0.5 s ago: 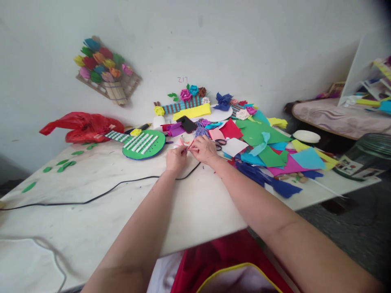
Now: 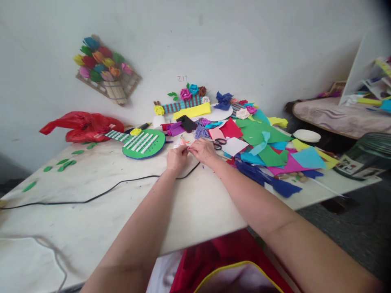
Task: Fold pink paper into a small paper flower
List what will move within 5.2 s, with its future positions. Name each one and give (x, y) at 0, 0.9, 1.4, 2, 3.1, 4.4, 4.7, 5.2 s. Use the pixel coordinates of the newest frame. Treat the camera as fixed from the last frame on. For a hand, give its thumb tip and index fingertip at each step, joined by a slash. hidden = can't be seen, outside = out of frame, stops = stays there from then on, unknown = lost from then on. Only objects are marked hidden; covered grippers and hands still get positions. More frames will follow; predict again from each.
small folded pink paper strip: (188, 148) (187, 146) (190, 143) (188, 139) (190, 138) (179, 147) stops
left hand: (186, 152)/(188, 148) (186, 152)/(190, 149) (186, 151)/(191, 151) (185, 148)/(189, 146) (187, 149)/(192, 144) (180, 148)/(181, 142) (180, 148)/(181, 142) (184, 149)/(185, 144)

